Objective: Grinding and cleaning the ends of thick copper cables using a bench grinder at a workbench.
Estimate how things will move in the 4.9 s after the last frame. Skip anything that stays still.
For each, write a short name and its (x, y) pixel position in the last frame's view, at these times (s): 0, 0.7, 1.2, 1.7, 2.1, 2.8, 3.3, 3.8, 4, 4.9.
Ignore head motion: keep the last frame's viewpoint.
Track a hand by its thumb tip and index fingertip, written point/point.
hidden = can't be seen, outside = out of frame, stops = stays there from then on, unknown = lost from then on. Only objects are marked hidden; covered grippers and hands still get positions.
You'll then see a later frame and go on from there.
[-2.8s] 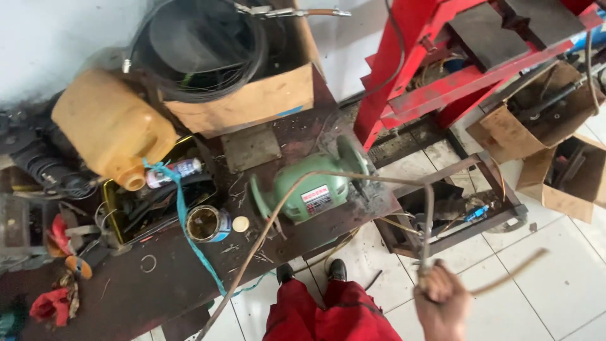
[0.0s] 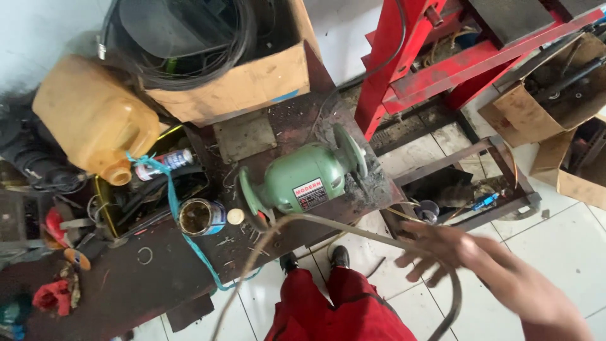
long bent copper cable with braided end: (298, 217) (303, 225) (271, 226) (266, 227) (265, 231) (258, 230) (257, 232) (254, 234) stops
right hand: (462, 224)/(421, 218) (368, 234)/(370, 231) (320, 237)/(326, 234) (301, 240)/(317, 244) (297, 243)/(319, 250) (287, 241)/(306, 248) (279, 243)/(300, 251) (273, 242)/(297, 250) (271, 242)/(294, 250) (266, 237)/(288, 249)

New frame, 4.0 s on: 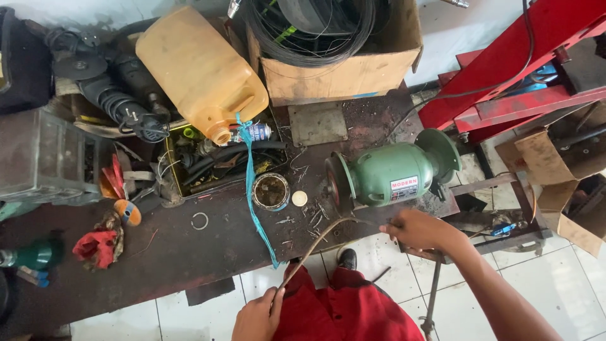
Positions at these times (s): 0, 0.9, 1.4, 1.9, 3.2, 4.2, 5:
left hand: (281, 292)/(276, 295) (284, 292)/(281, 297) (285, 292)/(282, 300) (286, 291)/(283, 300) (290, 289)/(289, 291) (291, 289)/(288, 299) (292, 295)/(290, 284)
right hand: (380, 228)/(396, 239) (376, 222)/(398, 237) (374, 218)/(398, 234) (373, 217)/(399, 231) (392, 232)/(401, 241) (397, 230)/(404, 237) (377, 214)/(401, 223)

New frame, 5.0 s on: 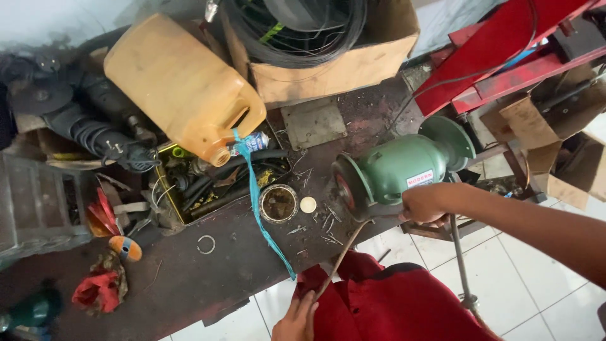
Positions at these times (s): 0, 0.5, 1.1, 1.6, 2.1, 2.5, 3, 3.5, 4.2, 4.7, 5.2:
long bent copper cable with braided end: (366, 221) (364, 217) (365, 221) (368, 227) (377, 225) (379, 224) (375, 220) (372, 218) (372, 220) (373, 218) (380, 218)
left hand: (315, 306)/(311, 293) (311, 304)/(310, 293) (304, 301)/(303, 292) (301, 299)/(301, 290) (303, 297)/(303, 291) (303, 296)/(304, 289) (308, 294)/(298, 294) (306, 290)/(298, 292) (306, 288)/(291, 296) (302, 285)/(290, 286) (299, 279)/(291, 280)
right hand: (398, 216)/(425, 223) (425, 203)/(426, 188) (503, 254)/(507, 204) (408, 255)/(411, 229) (362, 196)/(377, 194) (336, 177)/(349, 174) (316, 165)/(333, 161) (313, 164)/(329, 159) (317, 166)/(334, 159) (323, 163)/(338, 159) (329, 155)/(340, 150)

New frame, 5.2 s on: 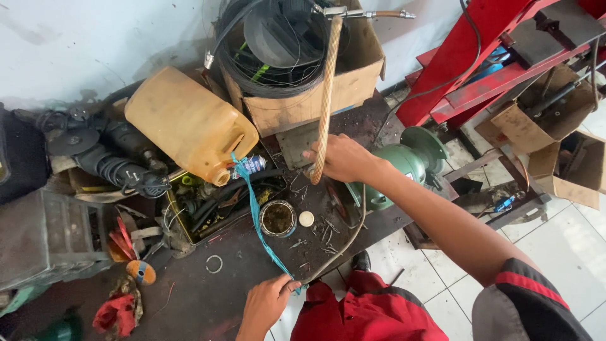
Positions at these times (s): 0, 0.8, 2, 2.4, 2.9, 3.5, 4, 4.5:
long bent copper cable with braided end: (364, 214) (361, 217) (343, 239) (344, 235) (346, 232) stops
right hand: (309, 162)/(319, 157) (318, 170)/(312, 157) (294, 159)/(315, 162) (286, 159)/(308, 160) stops

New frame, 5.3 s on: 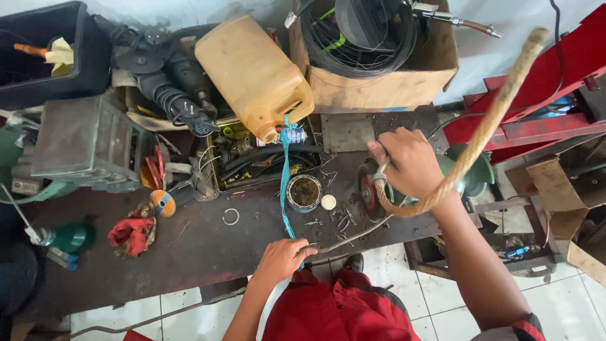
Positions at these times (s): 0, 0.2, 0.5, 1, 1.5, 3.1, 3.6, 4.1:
long bent copper cable with braided end: (386, 218) (386, 220) (390, 220) (398, 217) (397, 223) (385, 226) (341, 244) (377, 227)
left hand: (315, 252)/(305, 253) (316, 252)/(304, 253) (317, 252)/(304, 253) (320, 249)/(306, 252) (323, 250)/(310, 252) (334, 251)/(318, 259) (295, 272)/(281, 266) (339, 245)/(329, 239)
right hand: (370, 146)/(389, 155) (381, 155)/(398, 164) (407, 184)/(420, 194) (447, 249)/(446, 248) (490, 283)/(485, 268) unknown

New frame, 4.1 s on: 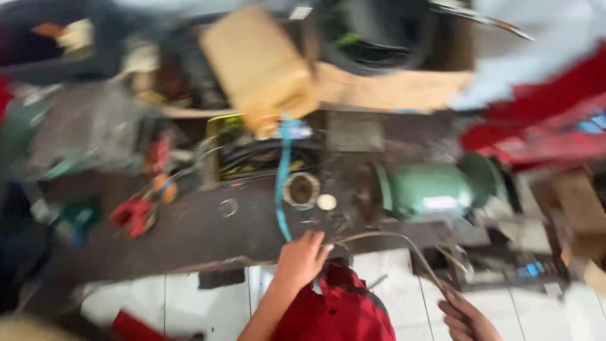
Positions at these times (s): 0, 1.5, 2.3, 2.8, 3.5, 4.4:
long bent copper cable with braided end: (377, 233) (396, 233) stops
left hand: (333, 250)/(324, 241) (325, 247)/(309, 256) stops
right hand: (452, 310)/(442, 298) (461, 293)/(442, 284) (462, 293)/(449, 285) (463, 288)/(450, 285) (461, 286)/(440, 279) (466, 289)/(441, 281)

